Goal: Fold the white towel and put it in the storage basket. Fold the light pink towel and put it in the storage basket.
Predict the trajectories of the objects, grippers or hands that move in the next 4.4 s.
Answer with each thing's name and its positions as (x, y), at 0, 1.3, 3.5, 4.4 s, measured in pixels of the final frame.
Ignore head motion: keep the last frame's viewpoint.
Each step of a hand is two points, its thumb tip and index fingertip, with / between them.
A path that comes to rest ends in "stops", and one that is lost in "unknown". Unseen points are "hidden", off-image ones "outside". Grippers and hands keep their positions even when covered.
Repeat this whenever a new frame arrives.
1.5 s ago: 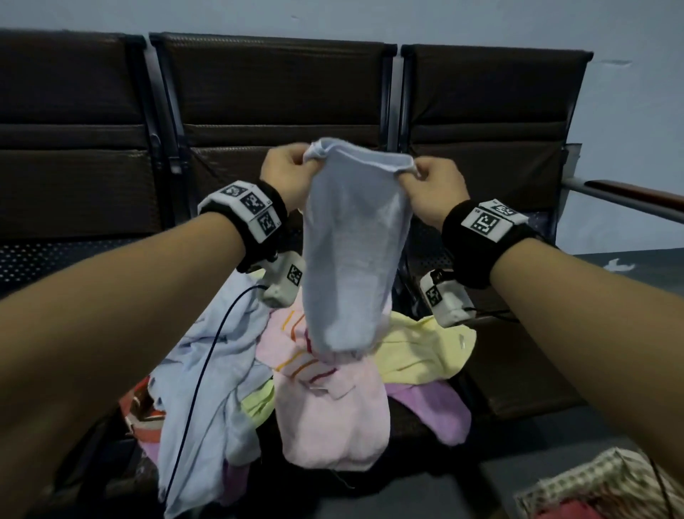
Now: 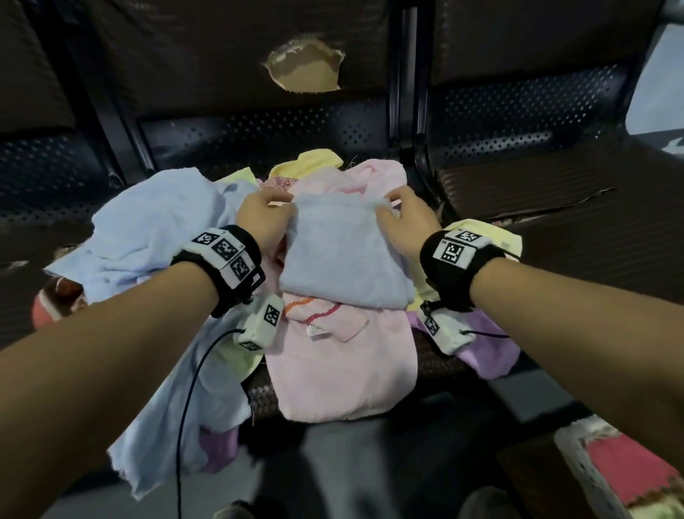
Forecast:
white towel: (344, 251) (345, 268) outside hidden
light pink towel: (342, 358) (342, 358) (342, 358) (348, 306)
left hand: (293, 209)/(297, 202) (305, 238)/(276, 271) outside (342, 309)/(330, 284)
right hand: (379, 208)/(385, 205) (380, 248)/(383, 231) outside (366, 277)/(379, 281)

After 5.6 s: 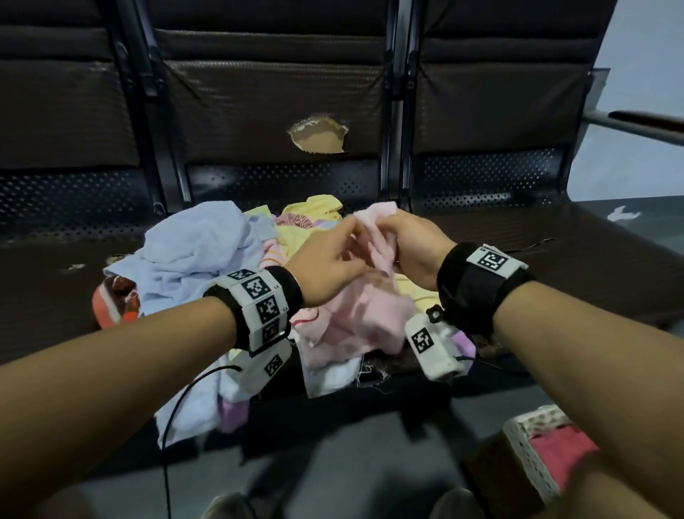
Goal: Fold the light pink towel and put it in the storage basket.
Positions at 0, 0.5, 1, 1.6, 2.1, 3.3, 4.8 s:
light pink towel: (363, 300) (360, 313) (346, 288) (347, 292) (339, 291) (314, 267) (336, 213)
left hand: (361, 267)/(363, 249) (322, 239)/(338, 237) (263, 213)/(264, 202) (303, 220)/(305, 226) (295, 220)/(315, 212) (250, 180)/(270, 152) (233, 121)/(244, 136)
right hand: (376, 230)/(366, 225) (360, 236)/(363, 245) (364, 241)/(360, 255) (375, 266)/(384, 275) (354, 254)/(355, 245) (336, 275)/(353, 291) (411, 160)/(417, 171)

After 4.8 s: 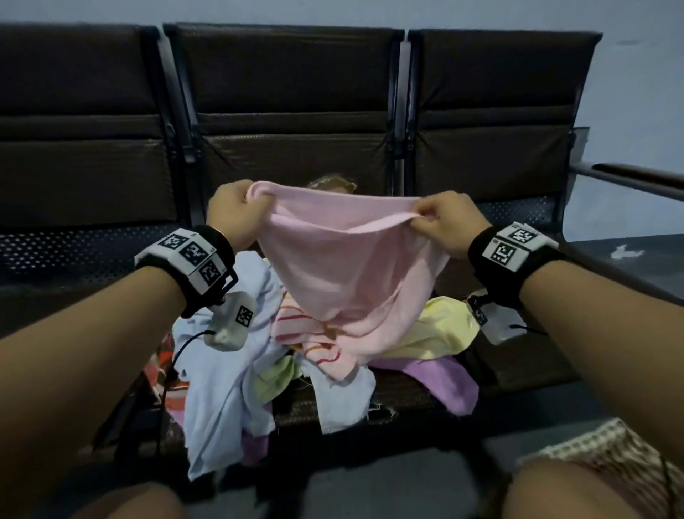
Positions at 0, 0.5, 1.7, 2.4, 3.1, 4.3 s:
light pink towel: (347, 268) (329, 250) (348, 303) (380, 288) (377, 268) (370, 318)
left hand: (266, 197)/(273, 207) (209, 145)/(228, 155) (377, 199)/(378, 197) (355, 191)/(353, 198) (337, 256)/(345, 254) (350, 329)/(351, 321)
right hand: (409, 222)/(415, 231) (418, 202)/(446, 215) (367, 171)/(356, 191) (408, 228)/(416, 236) (419, 258)/(420, 269) (386, 347)/(389, 333)

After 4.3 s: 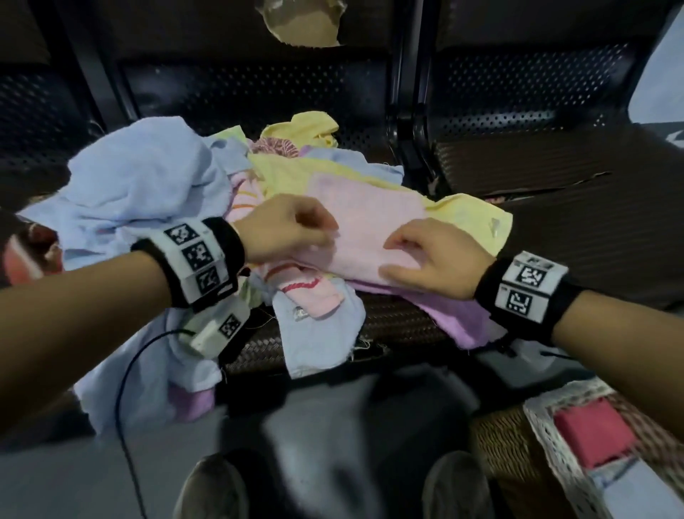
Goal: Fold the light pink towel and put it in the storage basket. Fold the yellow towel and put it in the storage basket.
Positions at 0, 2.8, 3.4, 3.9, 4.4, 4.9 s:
light pink towel: (361, 227) hidden outside hidden hidden hidden
yellow towel: (427, 209) (427, 209) (427, 209) (427, 209) (427, 209) (341, 213)

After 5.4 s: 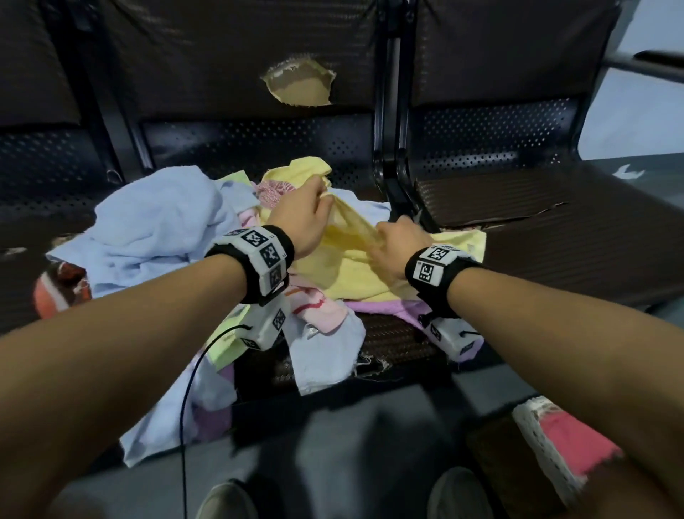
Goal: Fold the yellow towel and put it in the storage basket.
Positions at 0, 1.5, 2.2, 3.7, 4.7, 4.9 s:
yellow towel: (347, 251) (338, 234) (343, 210) (339, 218) (334, 176) (354, 171)
left hand: (329, 192)/(321, 202) (276, 131)/(292, 128) (292, 121)/(288, 115) (198, 150)/(221, 146) outside outside/(217, 0)
right hand: (369, 248)/(378, 233) (384, 240)/(368, 253) (393, 165)/(372, 182) (441, 202)/(431, 217) (501, 18)/(484, 74) (480, 21)/(460, 63)

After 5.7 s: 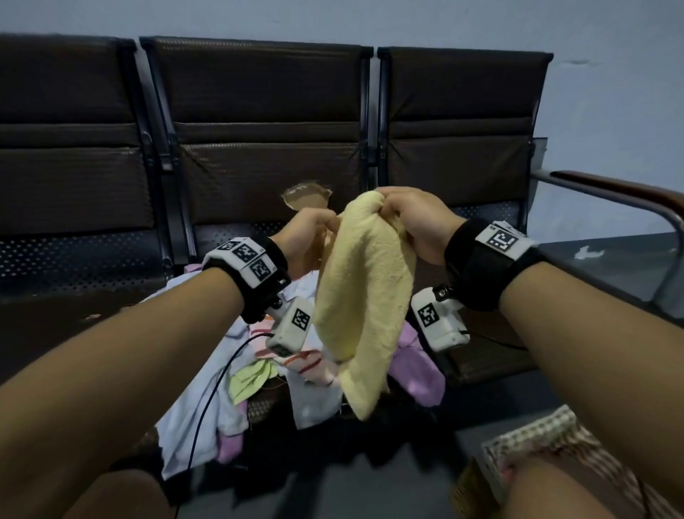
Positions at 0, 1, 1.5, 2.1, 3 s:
yellow towel: (363, 294) (364, 262) (365, 340) (364, 326) (370, 330)
left hand: (343, 236)/(348, 237) (331, 247)/(334, 249) (337, 322)/(333, 329) (333, 287)/(333, 284) (350, 319)/(340, 321)
right hand: (386, 218)/(355, 212) (393, 252)/(390, 259) (391, 342)/(392, 348) (383, 300)/(386, 289) (396, 318)/(400, 327)

